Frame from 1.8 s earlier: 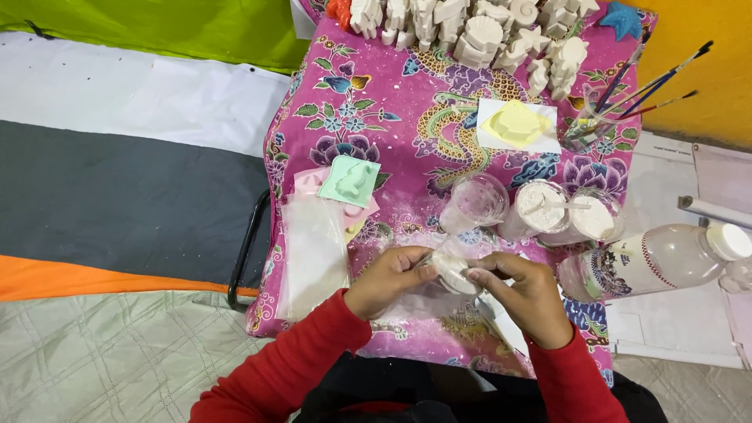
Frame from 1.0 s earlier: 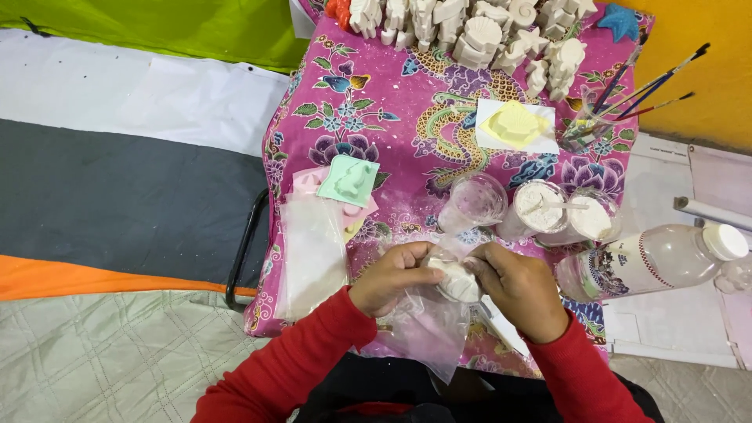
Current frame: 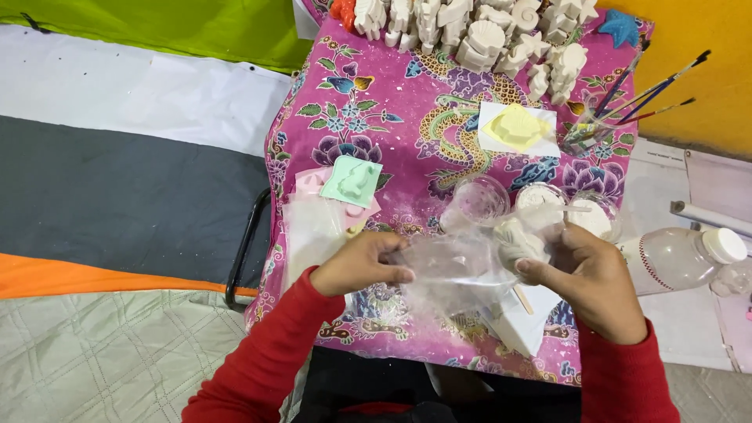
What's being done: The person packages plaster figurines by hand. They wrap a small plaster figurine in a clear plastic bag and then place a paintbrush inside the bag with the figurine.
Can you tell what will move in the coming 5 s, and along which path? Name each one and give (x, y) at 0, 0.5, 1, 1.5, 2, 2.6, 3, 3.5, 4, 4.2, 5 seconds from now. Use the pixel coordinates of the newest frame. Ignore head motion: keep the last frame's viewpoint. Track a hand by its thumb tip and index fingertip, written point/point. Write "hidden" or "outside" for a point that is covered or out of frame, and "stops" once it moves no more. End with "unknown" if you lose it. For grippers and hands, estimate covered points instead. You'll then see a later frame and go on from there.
small white plaster figurine: (521, 246) (478, 244) (476, 254) (457, 264) (442, 262) (440, 274) (448, 259) (446, 256) (431, 251) (427, 253) (438, 259)
clear plastic bag: (468, 266) (436, 251) (429, 263) (424, 281) (417, 277) (420, 277) (421, 254) (419, 257) (413, 256) (409, 253) (419, 253)
left hand: (409, 280)/(409, 268) (382, 258)/(447, 230) (383, 260)/(436, 235) (366, 241)/(434, 244) (398, 236)/(443, 242) (355, 244)/(429, 250) (339, 235)/(389, 211) (423, 271)/(431, 269) (425, 275)/(434, 277) (416, 269)/(431, 264) (433, 283)/(426, 273)
right hand: (524, 271)/(528, 246) (477, 262)/(488, 247) (496, 241)/(485, 255) (502, 260)/(492, 242) (487, 247)/(490, 258) (451, 297)/(462, 265) (456, 274)/(462, 258) (452, 278)/(459, 260) (451, 267)/(451, 263) (449, 275)/(443, 269) (435, 272)/(452, 271)

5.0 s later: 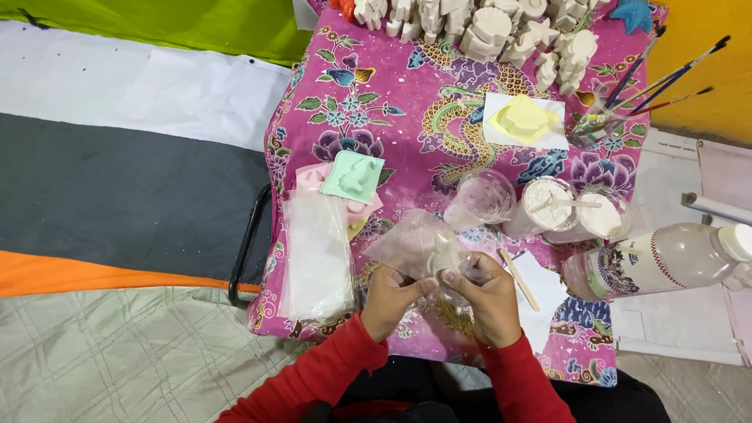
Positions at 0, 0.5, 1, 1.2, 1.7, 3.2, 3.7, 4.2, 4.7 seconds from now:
small white plaster figurine: (443, 258) (445, 251) (432, 252) (420, 253) (434, 268) (437, 261) (429, 256) (435, 255) (438, 255)
clear plastic bag: (423, 253) (422, 255) (419, 244) (419, 246) (441, 273) (436, 274) (432, 274) (437, 276) (438, 279)
left hand: (438, 283)/(431, 273) (431, 302)/(439, 237) (438, 289)/(442, 271) (434, 284)/(426, 254) (419, 276)/(422, 260) (431, 294)/(427, 258) (406, 256)/(411, 249) (415, 267)/(418, 259) (421, 278)/(413, 278)
right hand: (440, 272)/(457, 270) (450, 271)/(461, 264) (454, 269)/(457, 259) (442, 280)/(454, 268) (426, 287)/(438, 260) (437, 270)/(448, 252) (434, 274)/(437, 249) (440, 274)/(440, 251) (445, 275)/(446, 262)

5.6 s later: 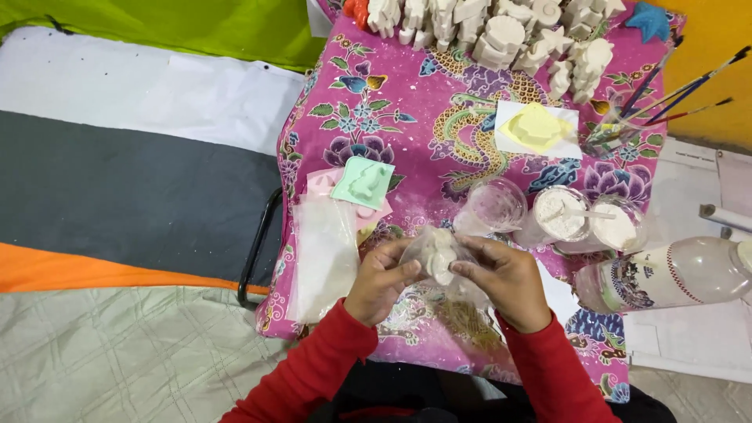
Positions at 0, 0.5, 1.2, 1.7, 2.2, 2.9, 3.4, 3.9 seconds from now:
small white plaster figurine: (438, 256) (428, 252) (441, 264) (441, 265) (445, 264) (438, 256) (419, 245) (458, 269)
clear plastic bag: (438, 262) (429, 250) (446, 272) (448, 269) (447, 271) (443, 261) (445, 250) (456, 278)
left hand: (422, 263)/(426, 242) (406, 246)/(415, 243) (430, 265)/(427, 272) (429, 266)/(430, 264) (422, 264)/(424, 266) (404, 291)/(431, 271) (417, 255)/(424, 242) (437, 287)/(442, 254)
right hand: (446, 269)/(457, 244) (447, 256)/(454, 250) (443, 256)/(447, 256) (442, 258)/(447, 254) (450, 281)/(446, 263) (457, 261)/(460, 251) (540, 236)/(556, 213) (460, 298)/(470, 273)

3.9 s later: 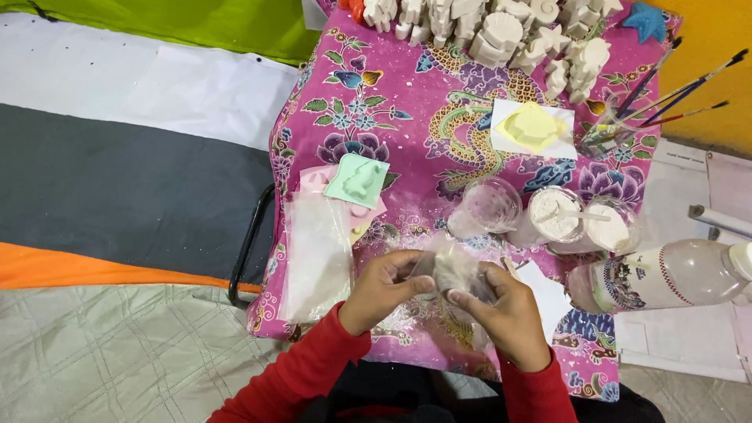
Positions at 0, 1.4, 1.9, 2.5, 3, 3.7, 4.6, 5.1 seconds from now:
small white plaster figurine: (452, 270) (432, 256) (405, 245) (408, 246) (409, 239) (455, 275) (484, 220) (472, 179)
clear plastic bag: (450, 280) (440, 259) (459, 251) (453, 254) (461, 247) (477, 236) (502, 175) (473, 132)
left hand: (432, 289)/(437, 256) (426, 255)/(428, 252) (408, 256)/(406, 226) (419, 260)/(414, 233) (414, 252)/(410, 218) (435, 269)/(434, 237) (476, 222)/(479, 201) (466, 182)/(463, 162)
right hand: (454, 300)/(464, 274) (444, 273)/(464, 275) (518, 240)/(517, 211) (471, 246)/(489, 185) (496, 233)/(507, 237) (478, 242)/(482, 239) (688, 52)/(700, 38) (610, 101)/(609, 104)

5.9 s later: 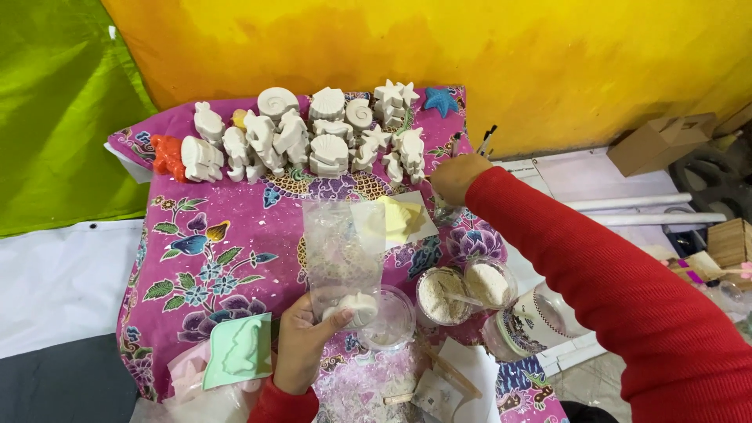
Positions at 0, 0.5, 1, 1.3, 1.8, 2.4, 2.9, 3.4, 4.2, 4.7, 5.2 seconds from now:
right hand: (453, 190)/(457, 194) (462, 196)/(467, 206) (461, 204)/(470, 206) (465, 206)/(472, 208) (459, 215)/(462, 216) (466, 208)/(462, 211) (465, 202)/(465, 209) (454, 213)/(465, 215) (449, 203)/(464, 206) (460, 202)/(455, 208) (458, 196)/(450, 205)

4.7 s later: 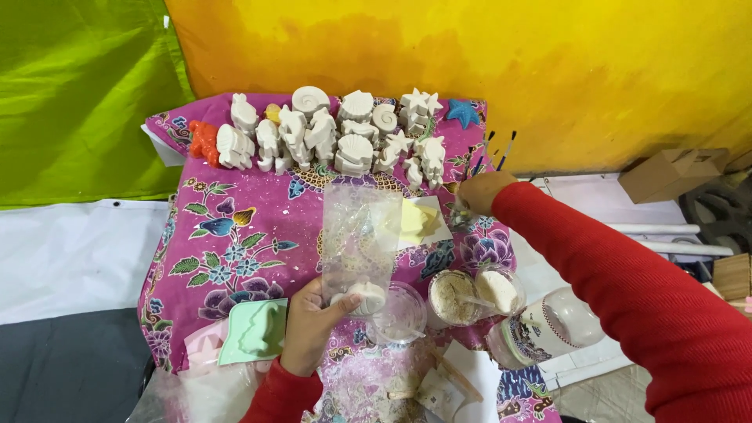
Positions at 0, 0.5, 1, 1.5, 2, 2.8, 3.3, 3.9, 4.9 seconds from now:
small white plaster figurine: (364, 297) (366, 297) (366, 295) (367, 297) (371, 297) (375, 306) (375, 312) stops
clear plastic bag: (360, 244) (360, 244) (362, 242) (364, 244) (383, 245) (396, 285) (387, 294) (380, 270) (385, 272)
small paint tube: hidden hidden hidden hidden (486, 168) (430, 260) (378, 284) (342, 301) (345, 301)
blue-handled paintbrush: (503, 157) (503, 157) (503, 157) (503, 157) (503, 157) (503, 157) (503, 157) (492, 175) (481, 170)
left hand: (358, 303)/(356, 278) (360, 303)/(356, 278) (360, 302)/(355, 276) (361, 303)/(356, 277) (366, 305)/(361, 276) (379, 321)/(371, 297) (377, 329)/(371, 288) (368, 320)/(358, 295) (374, 320)/(359, 298)
right hand: (474, 204)/(468, 210) (472, 199)/(464, 206) (472, 199)/(476, 208) (480, 189)/(475, 195) (499, 173)/(484, 164) (458, 263)/(438, 255) (392, 264)/(385, 266) (521, 131)/(522, 121) (500, 128)/(500, 129)

